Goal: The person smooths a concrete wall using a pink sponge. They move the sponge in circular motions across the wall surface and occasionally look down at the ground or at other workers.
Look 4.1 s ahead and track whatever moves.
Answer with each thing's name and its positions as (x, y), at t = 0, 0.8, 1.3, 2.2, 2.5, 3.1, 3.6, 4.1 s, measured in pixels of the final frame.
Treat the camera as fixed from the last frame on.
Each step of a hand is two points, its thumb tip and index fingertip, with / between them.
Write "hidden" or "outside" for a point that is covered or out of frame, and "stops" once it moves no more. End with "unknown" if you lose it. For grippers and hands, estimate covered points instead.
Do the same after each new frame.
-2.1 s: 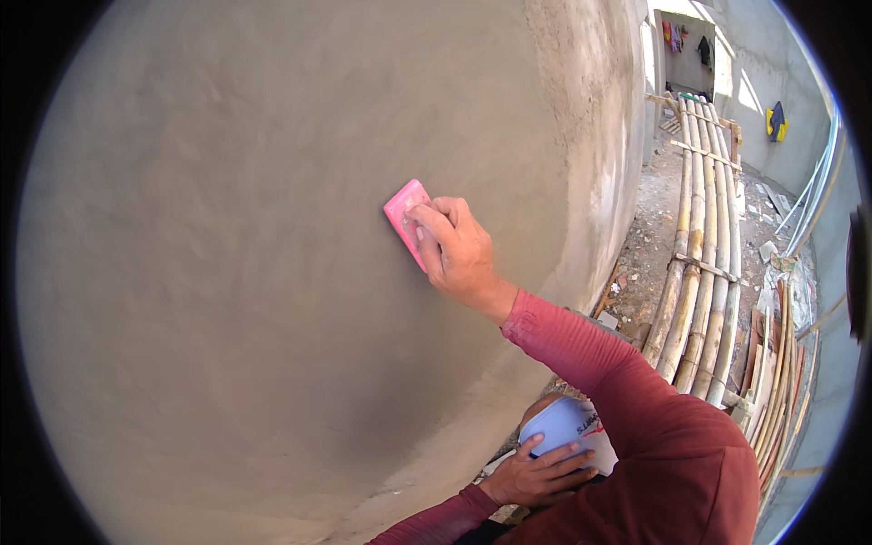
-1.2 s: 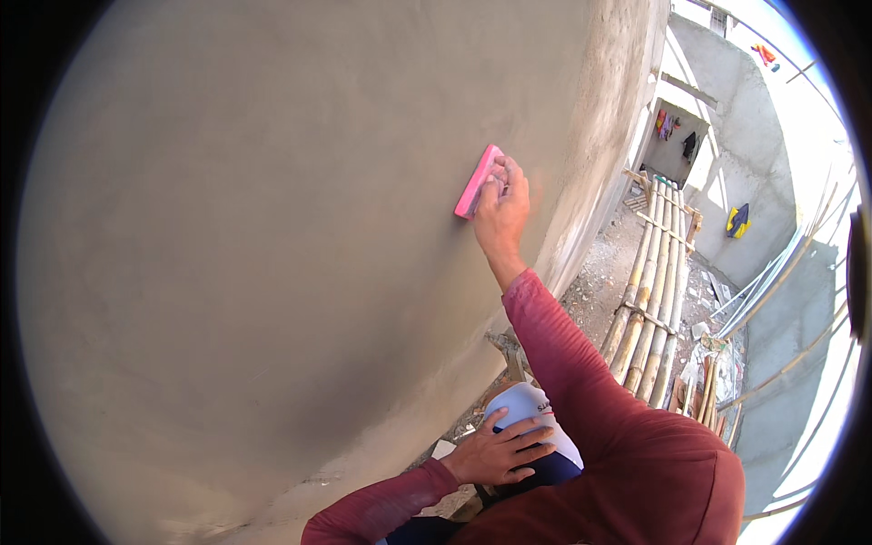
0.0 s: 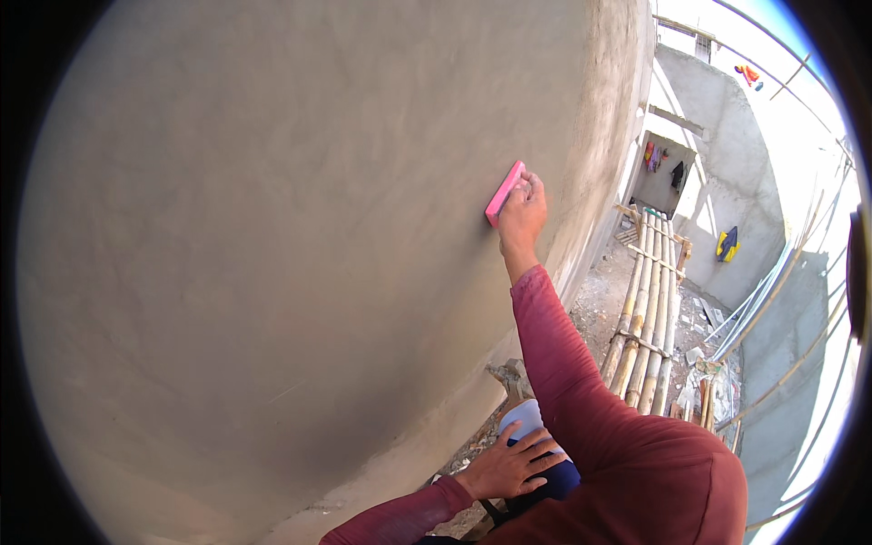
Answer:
pink sponge float: (507, 193) (473, 217) (453, 188) (462, 183) (519, 181) (459, 145) (540, 109) (549, 112)
right hand: (512, 190)/(516, 172) (484, 213)/(487, 192) (465, 183)/(464, 163) (474, 174)/(476, 156) (523, 168)/(527, 154) (472, 138)/(470, 120) (555, 103)/(556, 94) (556, 104)/(553, 96)

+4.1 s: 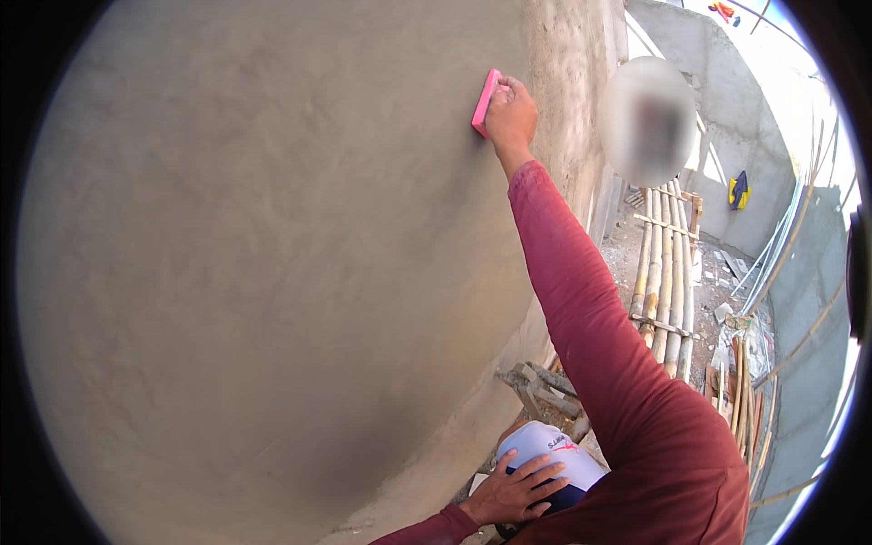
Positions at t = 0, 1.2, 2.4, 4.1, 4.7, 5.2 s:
pink sponge float: (488, 104) (462, 166) (494, 171) (492, 138) (448, 154) (456, 155)
right hand: (494, 92)/(489, 84) (468, 151)/(470, 139) (497, 169)/(494, 159) (496, 129)/(493, 123) (465, 140)/(462, 128) (459, 144)/(457, 130)

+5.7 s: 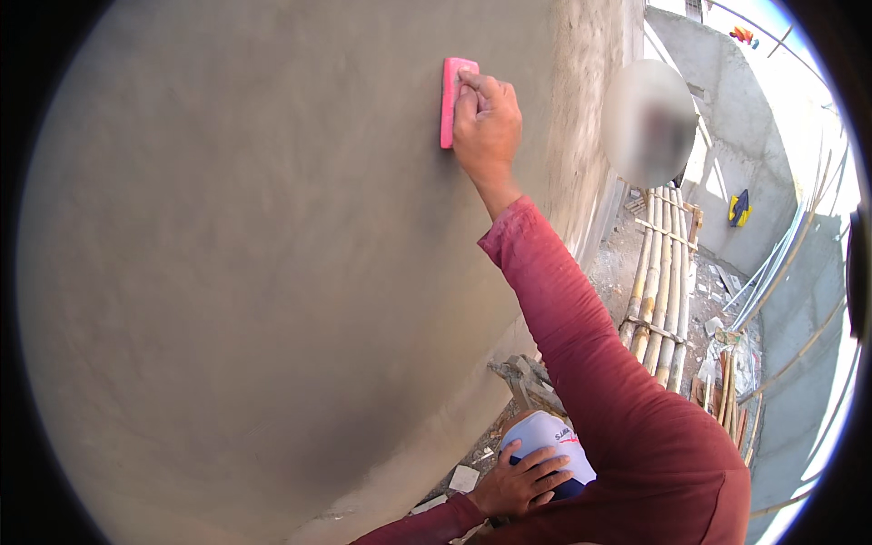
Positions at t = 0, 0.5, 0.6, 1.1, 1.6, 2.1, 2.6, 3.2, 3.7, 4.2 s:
pink sponge float: (455, 102) (414, 131) (397, 100) (424, 110) (400, 116) (498, 27) (457, 51) outside outside outside
right hand: (468, 100)/(461, 86) (434, 109)/(427, 94) (415, 93)/(405, 78) (426, 93)/(421, 78) (425, 93)/(417, 78) (501, 21)/(497, 9) (475, 28)/(469, 17) outside outside outside

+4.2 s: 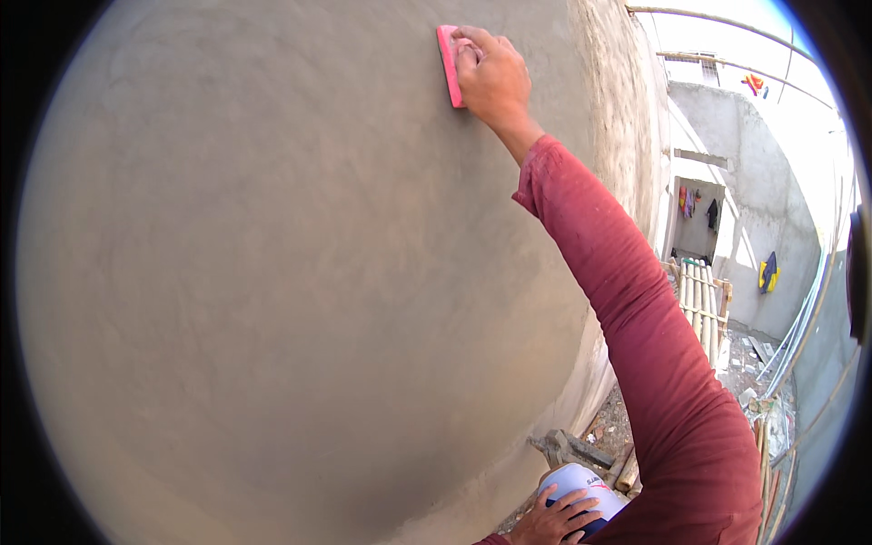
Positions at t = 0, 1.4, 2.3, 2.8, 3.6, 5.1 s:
pink sponge float: (454, 65) (488, 86) (495, 488) (413, 493) outside hidden
left hand: (581, 537)/(597, 518) (591, 540)/(603, 517) (472, 498)/(478, 476) (393, 509)/(384, 482) outside unknown
right hand: (466, 51)/(457, 39) (490, 82)/(480, 70) (515, 472)/(482, 490) (501, 501)/(493, 513) (486, 515)/(487, 520) (491, 514)/(492, 518)

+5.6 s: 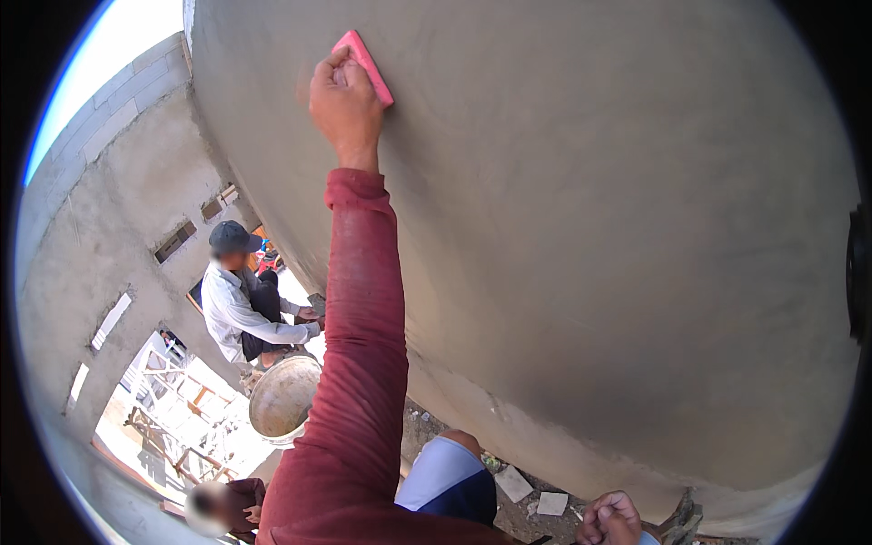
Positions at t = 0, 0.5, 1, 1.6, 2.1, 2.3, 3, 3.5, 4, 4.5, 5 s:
pink sponge float: (364, 69) (452, 97) (511, 137) (395, 10) (463, 2) outside (464, 162) (499, 212) (410, 160) (440, 172) (437, 135)
left hand: (361, 63)/(361, 54) (423, 75)/(419, 62) (490, 108)/(479, 94) outside outside outside (468, 163)/(462, 152) (474, 188)/(467, 177) (411, 149)/(407, 142) (411, 157)/(404, 149) (411, 112)/(406, 100)
right hand: (601, 507)/(596, 506) (608, 517)/(603, 516) (605, 531)/(603, 529) (647, 529)/(640, 531) (645, 530)/(639, 530) (645, 533)/(639, 533) (637, 542)/(632, 541) (632, 542)/(630, 538) outside/(630, 544) (628, 539)/(624, 534) (600, 524)/(598, 524)

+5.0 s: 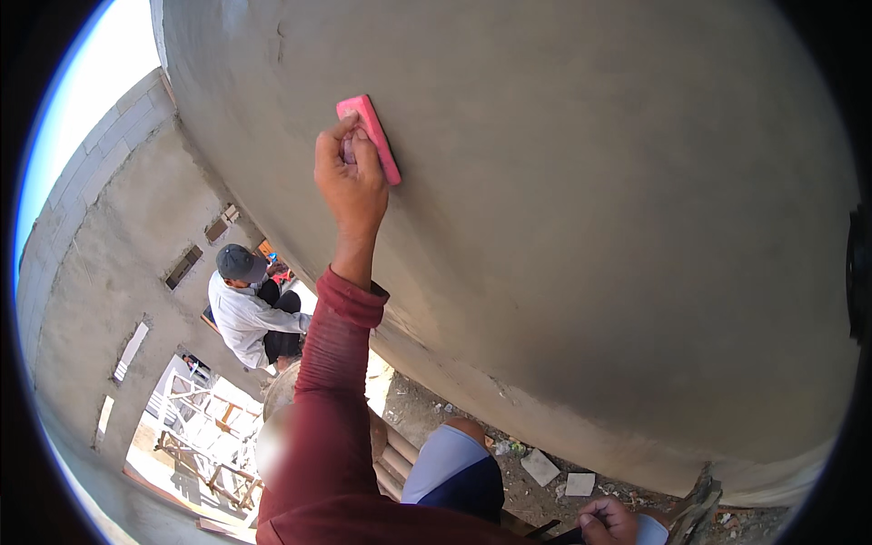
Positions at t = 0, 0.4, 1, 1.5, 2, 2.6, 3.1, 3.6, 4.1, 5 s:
pink sponge float: (371, 139) (363, 97) (498, 275) (584, 512) (578, 490) (762, 286) (843, 342) (827, 314) (818, 356) (808, 399)
left hand: (340, 123)/(336, 112) (344, 94)/(339, 83) (473, 280)/(478, 266) (586, 490)/(613, 483) (588, 455)/(606, 449) (507, 464)/(536, 452) (536, 541)/outside (544, 536)/outside stops
right hand: (585, 516)/(583, 515) (573, 514)/(572, 511) (588, 516)/(584, 510) (603, 503)/(581, 483) (595, 497)/(588, 470) (765, 321)/(780, 295) unknown

